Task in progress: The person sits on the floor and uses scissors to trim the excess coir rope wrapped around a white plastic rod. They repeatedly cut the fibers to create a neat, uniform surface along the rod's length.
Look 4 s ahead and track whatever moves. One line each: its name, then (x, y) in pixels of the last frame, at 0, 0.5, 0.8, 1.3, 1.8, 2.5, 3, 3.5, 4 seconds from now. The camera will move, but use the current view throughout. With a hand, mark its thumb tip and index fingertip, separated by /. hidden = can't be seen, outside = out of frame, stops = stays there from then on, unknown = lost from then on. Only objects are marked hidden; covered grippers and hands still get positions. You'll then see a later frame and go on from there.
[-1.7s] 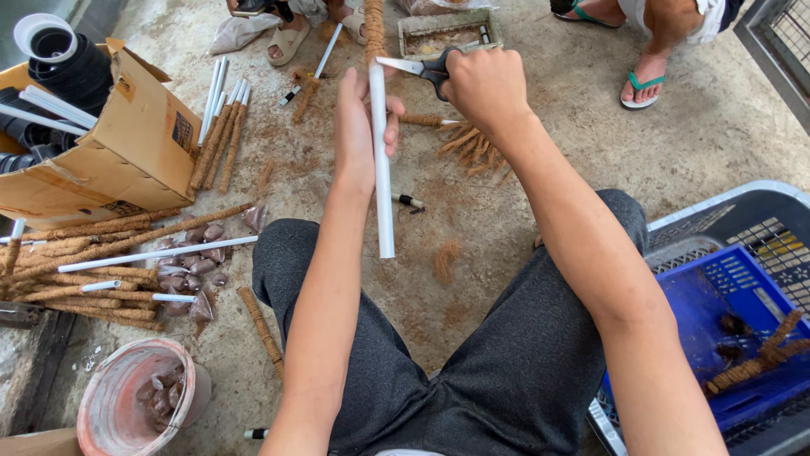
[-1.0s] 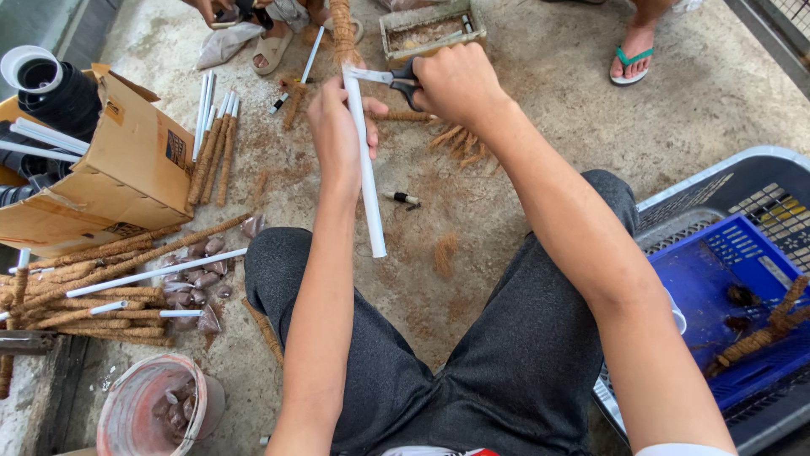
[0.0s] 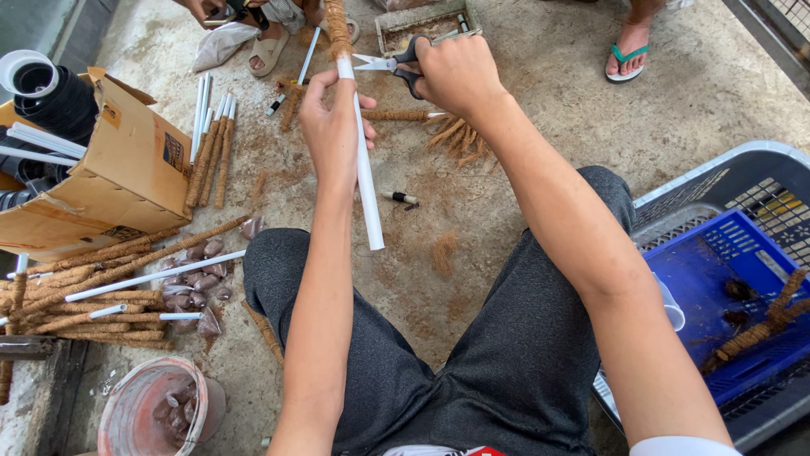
coir-wrapped white plastic rod: (339, 34) (343, 33) (349, 36) (358, 28) (376, 29) (378, 42) (342, 31) (345, 27) (348, 46)
black-handled scissors: (395, 65) (397, 59) (395, 60) (400, 45) (418, 39) (421, 30) (396, 74) stops
left hand: (350, 79)/(351, 73) (354, 81)/(352, 75) (363, 87)/(351, 71) (370, 92)/(351, 70) (380, 98)/(365, 75) (377, 81)/(384, 75) (352, 78)/(358, 73) stops
right hand: (409, 69)/(434, 61) (424, 68)/(439, 62) (421, 63)/(435, 56) (423, 65)/(438, 55) (396, 34)/(408, 67) (391, 34)/(397, 67) (391, 96)/(428, 89) (398, 88)/(431, 84) (393, 91)/(429, 80)

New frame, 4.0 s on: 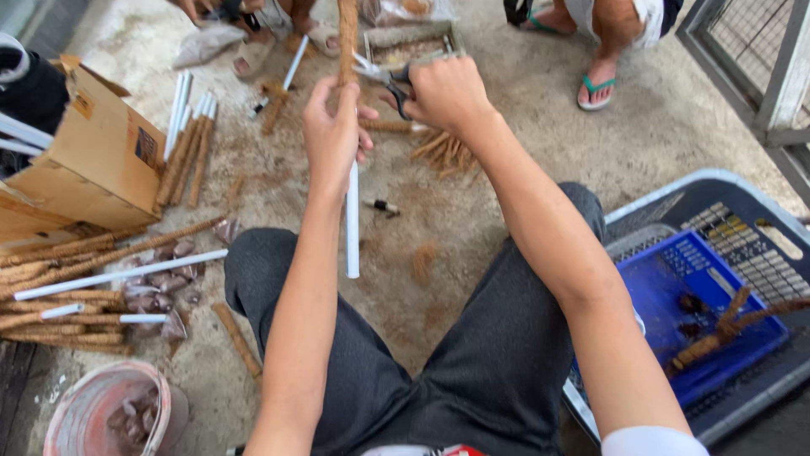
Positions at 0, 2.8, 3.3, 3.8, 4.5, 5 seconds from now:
coir-wrapped white plastic rod: (347, 51) hidden hidden (401, 133) (386, 117) (381, 109)
black-handled scissors: (387, 77) hidden hidden (419, 108) (457, 34) (427, 55)

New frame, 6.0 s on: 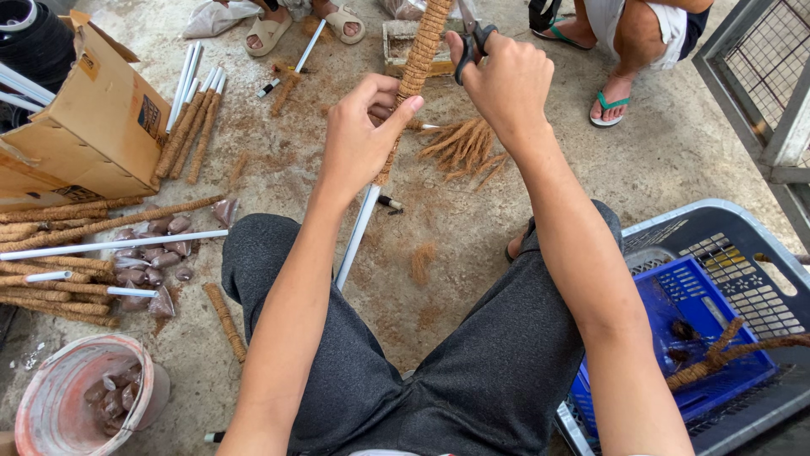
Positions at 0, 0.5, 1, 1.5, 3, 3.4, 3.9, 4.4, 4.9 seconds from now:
coir-wrapped white plastic rod: (405, 101) (406, 101) (404, 102) (416, 123) (390, 155) (387, 161) (378, 181) (414, 184) (414, 198)
black-handled scissors: (472, 34) (470, 34) (472, 29) (511, 18) (420, 74) (417, 75) (428, 87) (441, 71) (437, 72)
left hand: (419, 101)/(402, 94) (418, 102)/(403, 93) (416, 99)/(401, 93) (424, 126)/(411, 120) (389, 81)/(365, 68) (392, 84)/(367, 69) (402, 100)/(385, 92) (408, 144)/(387, 136) (431, 162)/(409, 148)
right hand: (448, 35)/(481, 60) (448, 38)/(483, 64) (454, 32)/(486, 67) (461, 25)/(442, 38) (414, 92)/(448, 80) (434, 83)/(450, 77) (449, 97)/(456, 93) (448, 84)/(465, 86) (447, 89)/(462, 87)

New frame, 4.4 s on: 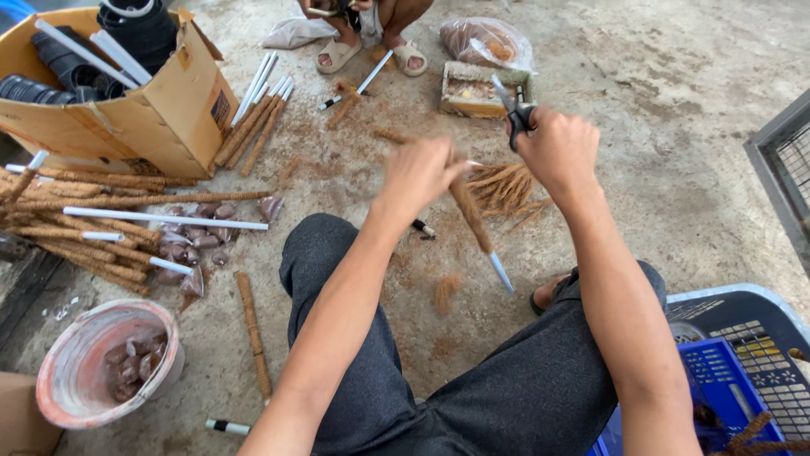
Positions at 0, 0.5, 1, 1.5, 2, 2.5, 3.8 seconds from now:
left hand: (471, 173)/(452, 162) (487, 193)/(468, 177) (486, 203)/(472, 189) (488, 197)/(475, 180) (489, 202)/(475, 184) (484, 208)/(467, 187) (492, 195)/(470, 180)

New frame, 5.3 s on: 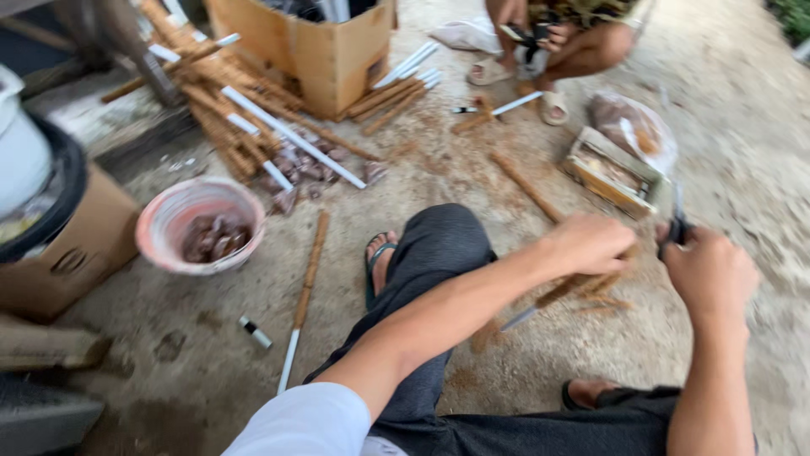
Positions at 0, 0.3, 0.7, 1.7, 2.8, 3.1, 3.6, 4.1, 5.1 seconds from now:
coir-wrapped white plastic rod: (576, 280) (586, 263) (581, 252) (570, 258) (620, 227) (623, 229) (612, 217) (609, 213) (599, 218)
black-handled scissors: (677, 224) (708, 231) (665, 222) (675, 228) (762, 205) (775, 197) (694, 194) (681, 192) (674, 183)
left hand: (629, 267)/(618, 252) (665, 237)/(639, 217) (653, 204)/(621, 191) (657, 203)/(626, 200) (656, 206)/(640, 194) (653, 225)/(653, 210) (641, 213)/(645, 198) (639, 213)/(638, 196) (639, 209)/(640, 190)
right hand: (657, 231)/(685, 245) (671, 229)/(679, 244) (618, 231)/(618, 235) (619, 222)/(615, 217) (686, 194)/(689, 197) (714, 187)/(696, 186) (677, 202)/(714, 219) (677, 202)/(709, 229) (693, 210)/(712, 224)

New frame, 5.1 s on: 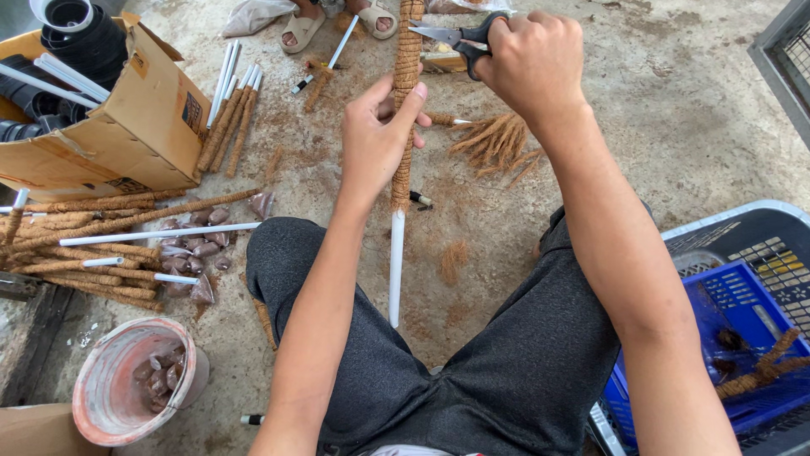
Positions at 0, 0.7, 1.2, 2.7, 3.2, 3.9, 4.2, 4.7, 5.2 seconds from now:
black-handled scissors: (459, 35) (462, 42) (467, 40) (461, 62) (457, 66) (458, 60) stops
left hand: (424, 89)/(421, 67) (423, 86)/(423, 63) (424, 88)/(431, 74) (400, 75)/(425, 50) (390, 71)/(415, 41) stops
right hand: (492, 50)/(513, 53) (482, 53)/(509, 60) (495, 25)/(521, 41) (500, 56)/(503, 55) (494, 57)/(501, 47) (481, 40)/(502, 40) (471, 32)/(503, 42) (477, 35)/(505, 49) (476, 35)/(505, 49)

